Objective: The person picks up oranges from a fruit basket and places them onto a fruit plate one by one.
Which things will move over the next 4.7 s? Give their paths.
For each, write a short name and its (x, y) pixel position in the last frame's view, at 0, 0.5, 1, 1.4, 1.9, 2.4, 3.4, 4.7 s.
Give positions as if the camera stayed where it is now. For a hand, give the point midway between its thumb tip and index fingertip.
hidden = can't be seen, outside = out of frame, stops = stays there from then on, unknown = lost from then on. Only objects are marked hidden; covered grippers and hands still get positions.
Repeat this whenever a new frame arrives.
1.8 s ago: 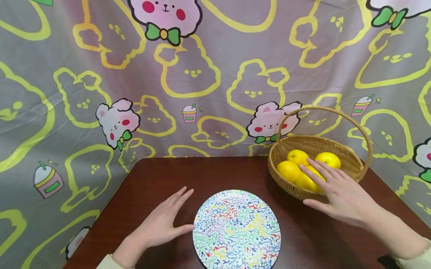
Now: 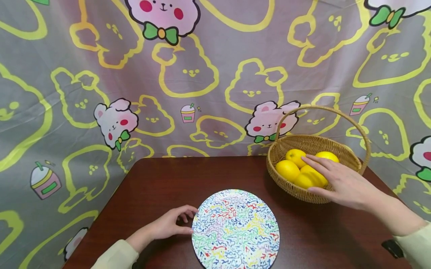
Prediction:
right hand: (305, 175) (307, 168) (306, 165) (304, 166) (306, 172) (303, 174) (300, 180) (301, 173)

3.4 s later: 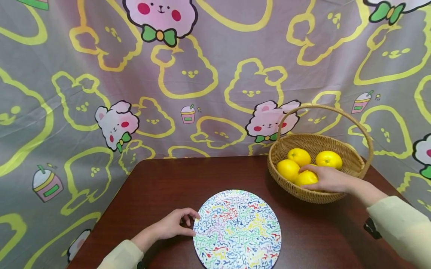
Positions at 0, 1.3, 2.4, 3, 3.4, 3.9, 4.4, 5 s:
yellow orange: (308, 180) (308, 176) (310, 162) (297, 160) (287, 162) (274, 162) (260, 169) (246, 178)
right hand: (301, 180) (302, 173) (305, 158) (292, 156) (282, 158) (270, 158) (256, 166) (242, 175)

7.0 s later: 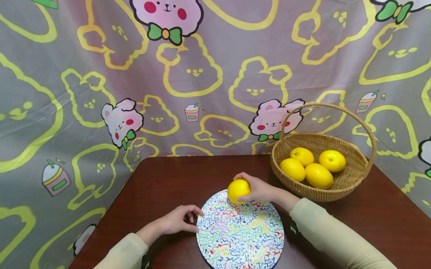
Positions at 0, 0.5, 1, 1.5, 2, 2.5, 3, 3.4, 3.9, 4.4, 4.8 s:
right hand: (235, 190) (238, 191) (241, 191) (238, 190) (238, 190) (238, 189) (237, 185) (235, 182) (240, 173) (250, 165) (262, 159)

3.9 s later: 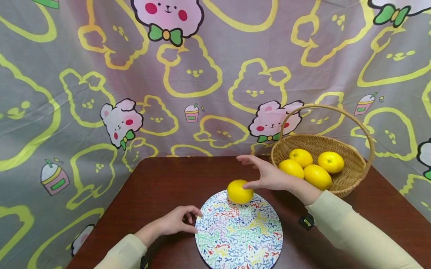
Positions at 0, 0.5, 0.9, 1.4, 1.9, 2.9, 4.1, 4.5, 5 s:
right hand: (239, 174) (249, 166) (261, 159) (275, 152) (288, 148) (289, 164) (288, 169) (289, 171) (291, 174)

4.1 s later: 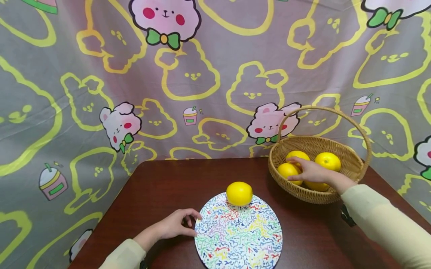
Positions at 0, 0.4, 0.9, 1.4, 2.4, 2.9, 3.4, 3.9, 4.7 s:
yellow orange: (290, 174) (290, 176) (290, 176) (290, 176) (290, 170) (290, 164) (292, 160) (292, 158) (280, 162)
right hand: (286, 169) (287, 172) (289, 175) (289, 176) (288, 169) (287, 164) (289, 158) (289, 155) (276, 160)

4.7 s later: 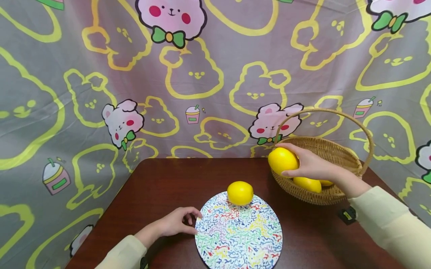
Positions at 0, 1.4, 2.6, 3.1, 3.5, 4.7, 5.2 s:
yellow orange: (284, 161) (263, 173) (242, 185) (231, 193) (226, 200) (215, 212) (214, 212)
right hand: (278, 160) (259, 172) (237, 185) (227, 193) (221, 201) (212, 212) (210, 211)

